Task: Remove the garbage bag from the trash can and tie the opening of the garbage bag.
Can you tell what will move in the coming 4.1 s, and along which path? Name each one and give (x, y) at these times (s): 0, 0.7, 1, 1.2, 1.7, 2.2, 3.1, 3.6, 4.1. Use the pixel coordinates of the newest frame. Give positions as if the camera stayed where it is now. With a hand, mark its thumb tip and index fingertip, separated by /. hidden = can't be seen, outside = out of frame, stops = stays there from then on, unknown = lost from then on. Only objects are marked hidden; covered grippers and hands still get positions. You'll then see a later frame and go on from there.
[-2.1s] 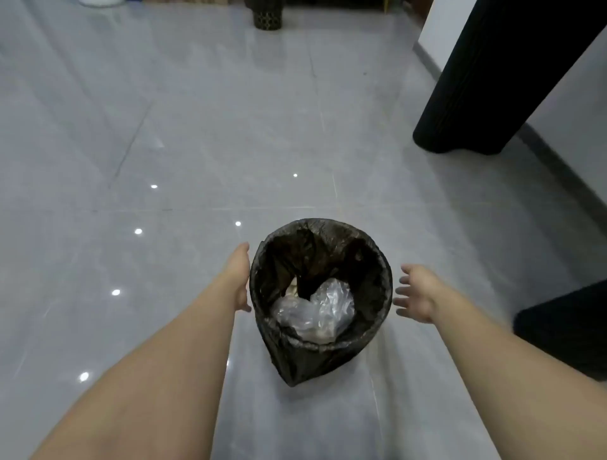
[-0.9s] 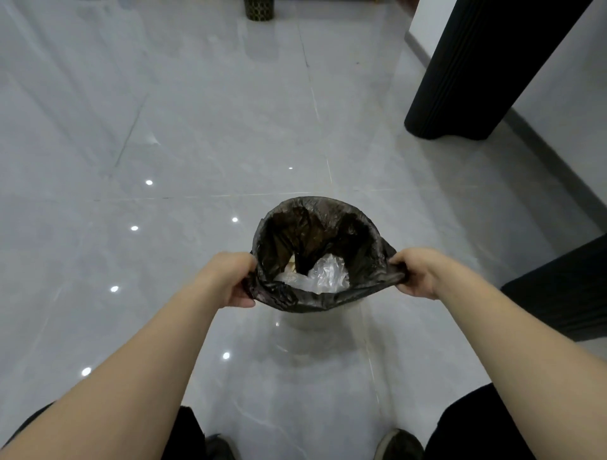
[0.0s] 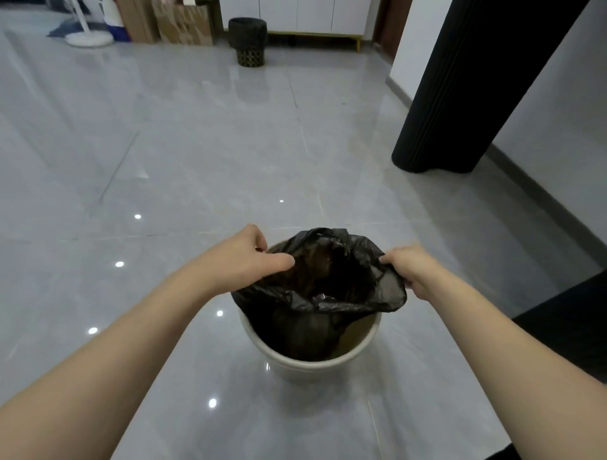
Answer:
black garbage bag: (318, 289) (313, 289) (285, 257) (238, 216) (115, 243) (118, 326) (136, 318) (145, 330) (134, 324)
left hand: (293, 258)/(268, 254) (232, 313)/(234, 282) (197, 205)/(209, 209) (89, 168)/(101, 158) (41, 250)/(55, 251) (40, 395)/(10, 398) (95, 356)/(106, 351) (84, 404)/(77, 400) (90, 339)/(92, 346)
right hand: (381, 263)/(383, 262) (371, 230)/(354, 221) (329, 199)/(311, 194) (254, 149)/(231, 137) (150, 201)/(127, 189) (183, 258)/(176, 255) (178, 290)/(173, 287) (187, 340)/(202, 282) (153, 278)/(153, 285)

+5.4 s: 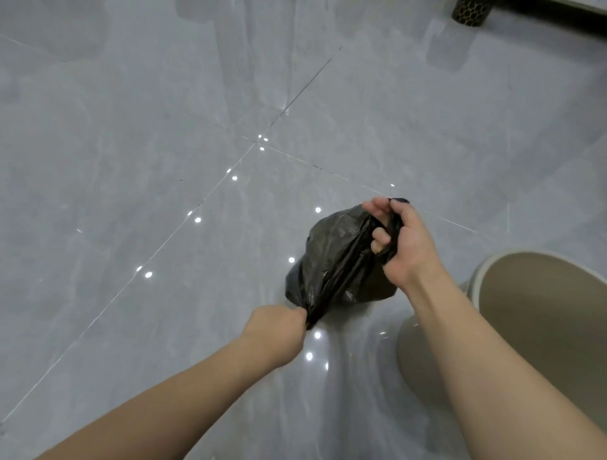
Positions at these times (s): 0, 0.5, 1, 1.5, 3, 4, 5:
black garbage bag: (341, 258) (349, 268) (324, 263) (289, 273) (327, 298) (325, 300) (322, 320)
left hand: (292, 322)/(291, 324) (266, 295)/(265, 292) (247, 259)/(256, 254) (270, 237)/(278, 242) (321, 226)/(319, 229) (325, 255)/(332, 251) (316, 268)/(321, 268)
right hand: (385, 205)/(373, 204) (321, 285)/(317, 277) (279, 302)/(279, 279) (288, 276)/(311, 276) (360, 248)/(341, 234) (353, 250)/(358, 246) (348, 279)/(341, 282)

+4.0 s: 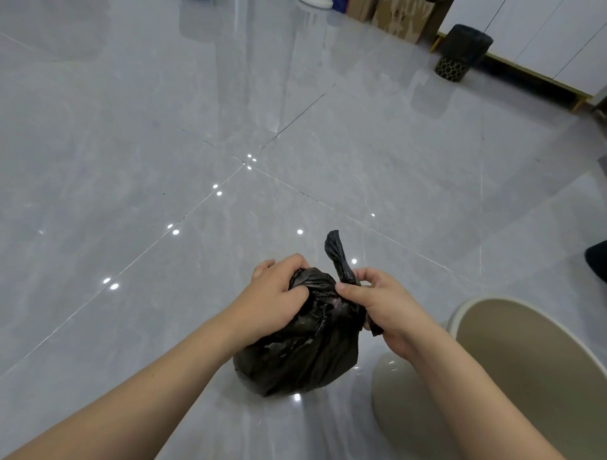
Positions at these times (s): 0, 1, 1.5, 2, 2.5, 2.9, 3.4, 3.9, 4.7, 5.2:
black garbage bag: (303, 337) (299, 358) (325, 346) (305, 322) (295, 323) (307, 328) (309, 303) (299, 321) (280, 328) (281, 349)
left hand: (307, 289)/(314, 285) (296, 301)/(301, 302) (325, 318)/(315, 305) (250, 264)/(252, 270) (234, 265)/(237, 273) (246, 292)/(246, 289) (290, 348)/(281, 355) (255, 298)/(255, 301) (275, 282)/(286, 290) (284, 303)/(283, 280)
right hand: (336, 286)/(341, 282) (328, 316)/(321, 319) (340, 292)/(343, 301) (342, 285)/(354, 306) (345, 299)/(360, 327) (359, 276)/(354, 291) (322, 275)/(312, 276) (265, 322)/(275, 326) (308, 311)/(306, 310) (309, 309)/(303, 304)

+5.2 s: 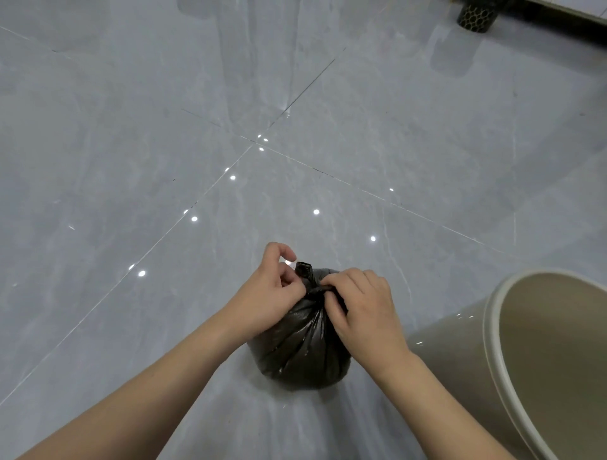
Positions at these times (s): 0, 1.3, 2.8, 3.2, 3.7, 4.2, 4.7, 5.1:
black garbage bag: (302, 334) (314, 329) (312, 331) (313, 327) (307, 308) (305, 308) (307, 297) (448, 141)
left hand: (302, 286)/(300, 262) (298, 287)/(327, 273) (299, 291)/(307, 290) (309, 294)/(302, 298) (270, 285)/(284, 284) (269, 270)/(277, 271) (284, 267)/(287, 263) (417, 77)/(390, 112)
right hand: (329, 292)/(323, 286) (327, 297)/(326, 306) (345, 301)/(330, 287) (344, 294)/(333, 283) (355, 287)/(334, 285) (356, 279)/(348, 276) (356, 267)/(344, 276) (552, 113)/(522, 131)

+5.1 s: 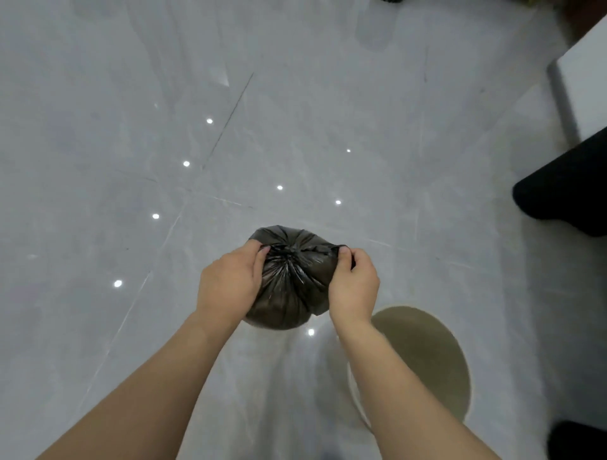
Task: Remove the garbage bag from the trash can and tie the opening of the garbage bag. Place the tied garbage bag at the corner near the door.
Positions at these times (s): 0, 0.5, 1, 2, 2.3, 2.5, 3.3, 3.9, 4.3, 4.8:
black garbage bag: (291, 277) hidden hidden hidden hidden hidden outside outside outside outside

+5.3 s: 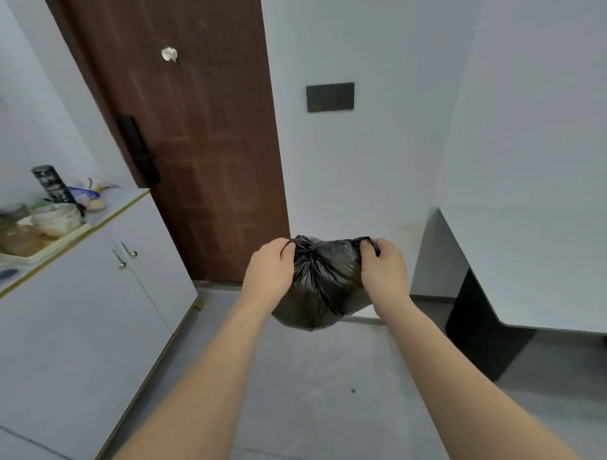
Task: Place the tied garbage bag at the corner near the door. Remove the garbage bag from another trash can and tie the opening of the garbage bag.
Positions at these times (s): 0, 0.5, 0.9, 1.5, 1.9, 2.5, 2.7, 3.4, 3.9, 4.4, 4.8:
black garbage bag: (321, 282) (341, 229) (361, 223) (362, 296) (370, 325) (371, 326) (367, 328) (367, 328) (367, 328) hidden hidden
left hand: (288, 240)/(293, 251) (320, 204)/(322, 215) (344, 204)/(345, 213) (351, 282)/(353, 288) (360, 314)/(362, 318) (364, 316)/(362, 314) (356, 296)/(354, 294) (335, 176)/(329, 169) (284, 186)/(272, 179) (114, 277)/(85, 275) outside
right hand: (368, 239)/(361, 255) (372, 203)/(367, 211) (385, 205)/(381, 210) (378, 284)/(374, 287) (384, 316)/(381, 317) (383, 314)/(385, 311) (377, 295)/(379, 293) (372, 176)/(377, 169) (317, 190)/(316, 182) (169, 257)/(159, 243) (24, 366)/(10, 347)

